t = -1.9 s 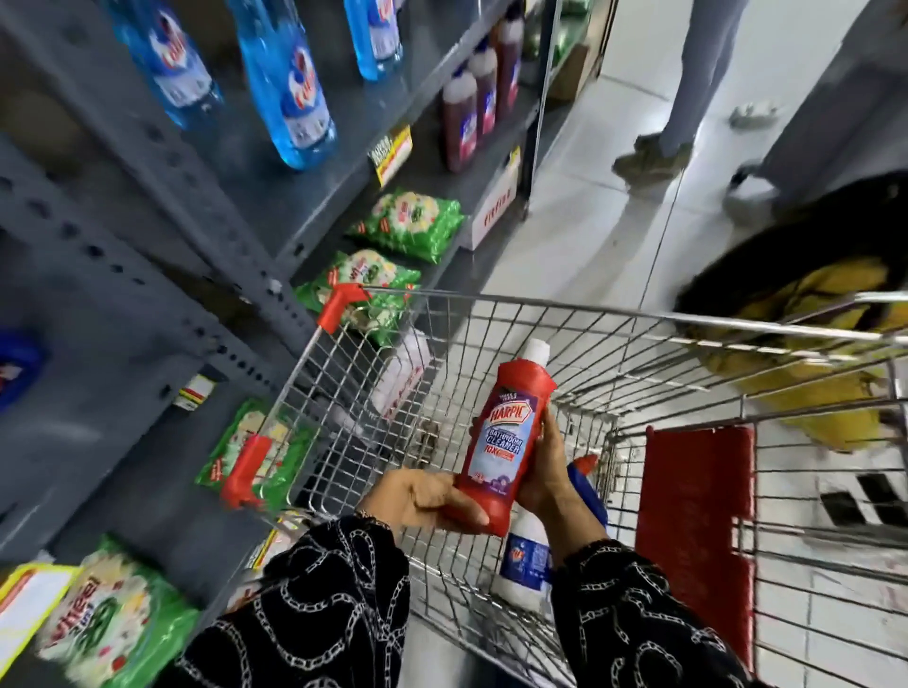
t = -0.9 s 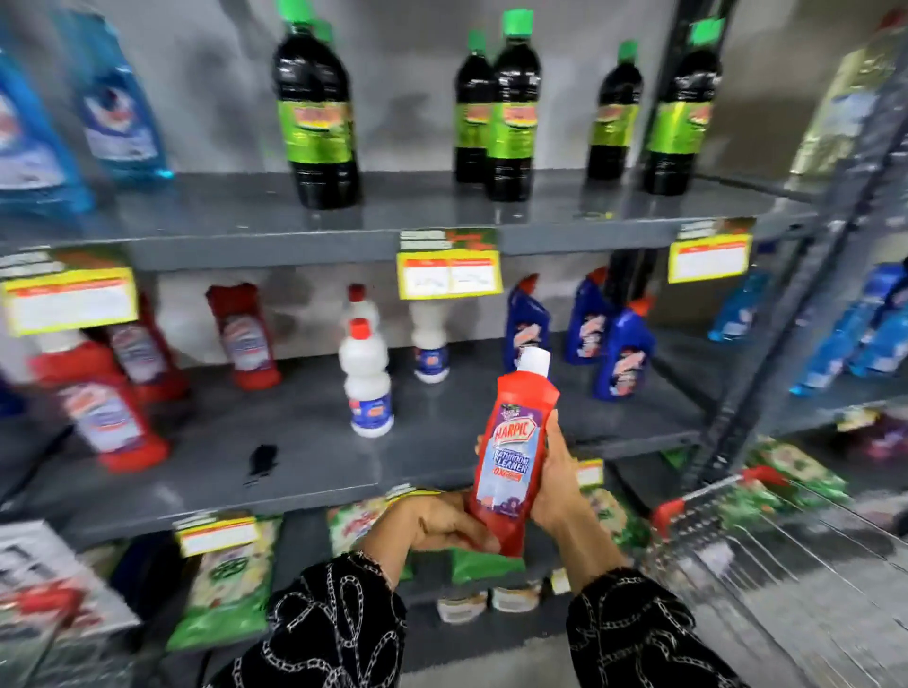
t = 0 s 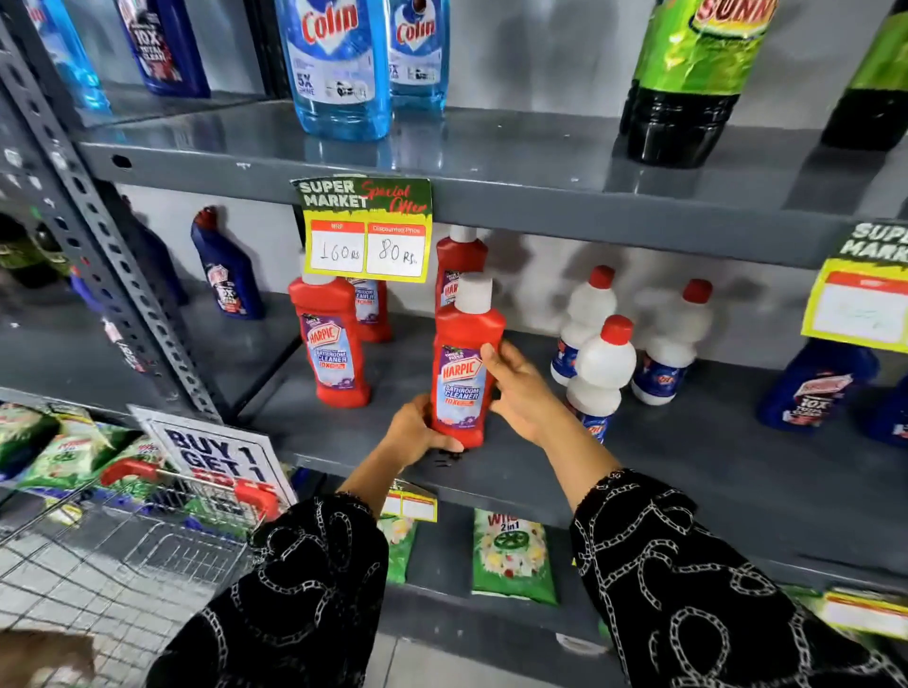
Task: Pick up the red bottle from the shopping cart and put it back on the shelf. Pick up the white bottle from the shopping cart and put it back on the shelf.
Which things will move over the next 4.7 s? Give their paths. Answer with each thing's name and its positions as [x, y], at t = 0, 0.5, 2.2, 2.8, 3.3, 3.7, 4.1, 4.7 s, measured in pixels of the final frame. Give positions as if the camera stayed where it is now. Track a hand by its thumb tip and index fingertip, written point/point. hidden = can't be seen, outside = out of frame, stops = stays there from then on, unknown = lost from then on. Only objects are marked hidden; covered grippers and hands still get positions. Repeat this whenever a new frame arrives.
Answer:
red Harpic bottle with white cap: [463, 367] [449, 339] hidden hidden hidden hidden [455, 343] [455, 343]
white bottle with red cap: hidden hidden hidden outside outside outside outside [732, 408]
left hand: [461, 455]/[449, 409] [448, 415]/[425, 391] unknown

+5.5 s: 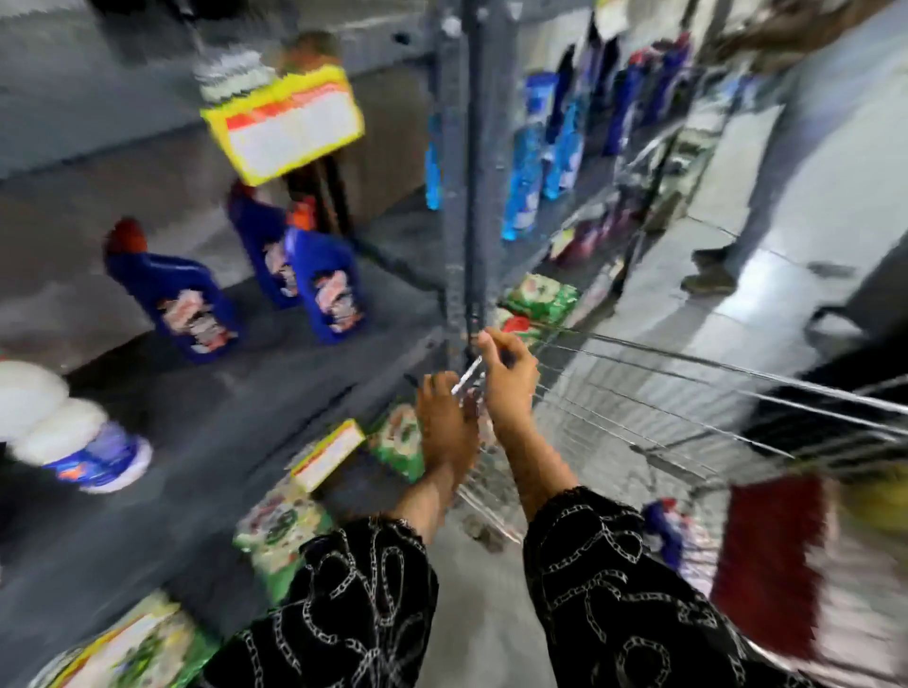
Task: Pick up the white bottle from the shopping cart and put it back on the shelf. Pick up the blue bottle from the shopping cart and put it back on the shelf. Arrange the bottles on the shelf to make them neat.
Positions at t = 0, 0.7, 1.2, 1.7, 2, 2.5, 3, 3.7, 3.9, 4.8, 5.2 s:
blue Harpic bottle with red cap: [664, 536] [667, 547] [638, 552] [668, 491] [683, 434] [659, 364] [523, 333] [278, 329] [253, 340] [237, 343] [237, 343]
left hand: [467, 403]/[457, 390] [635, 520]/[648, 522] [628, 534]/[642, 541] [659, 466]/[660, 471] [666, 406]/[668, 411] [639, 343]/[648, 337] [491, 317]/[507, 305] [240, 325]/[243, 304] [214, 347]/[206, 318] [22, 608]/[51, 588] outside
right hand: [480, 340]/[475, 340] [679, 539]/[681, 549] [660, 551]/[648, 554] [696, 490]/[684, 491] [709, 420]/[689, 427] [698, 349]/[670, 355] [561, 320]/[540, 325] [297, 314]/[290, 299] [272, 325]/[273, 305] [102, 502]/[169, 409] [83, 502]/[142, 411]

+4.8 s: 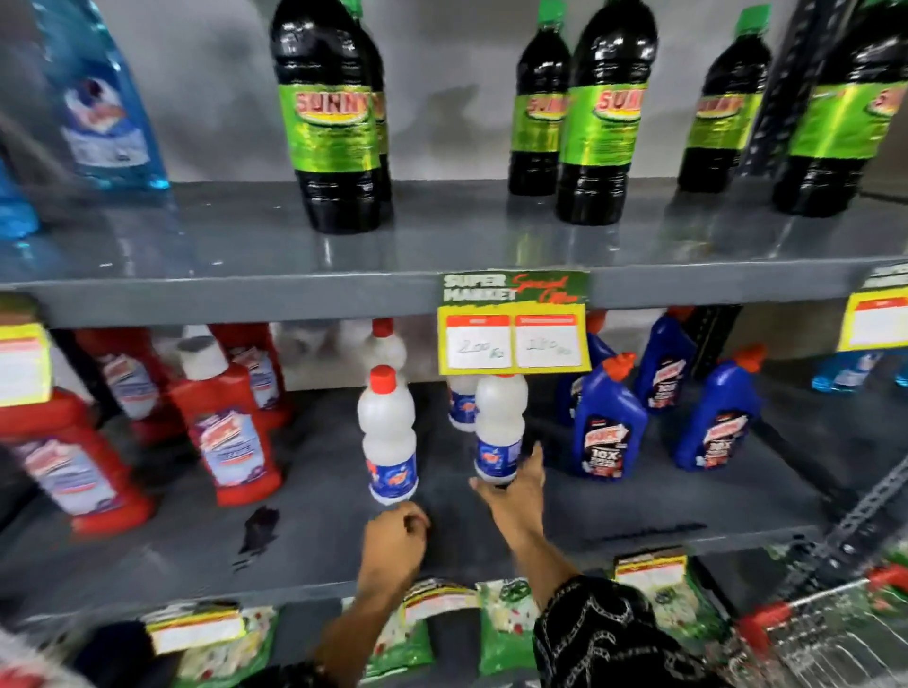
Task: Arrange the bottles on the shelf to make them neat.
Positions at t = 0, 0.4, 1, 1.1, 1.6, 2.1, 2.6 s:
left hand: [412, 527]/[425, 526] [335, 513]/[304, 505] [301, 479]/[216, 510] [296, 474]/[221, 506] [278, 486]/[215, 506] [280, 492]/[214, 514] [301, 515]/[248, 535]
right hand: [473, 486]/[533, 445] [460, 478]/[516, 435] [454, 474]/[516, 445] [456, 473]/[513, 446] [454, 480]/[513, 441] [458, 478]/[503, 457] [485, 497]/[514, 457]

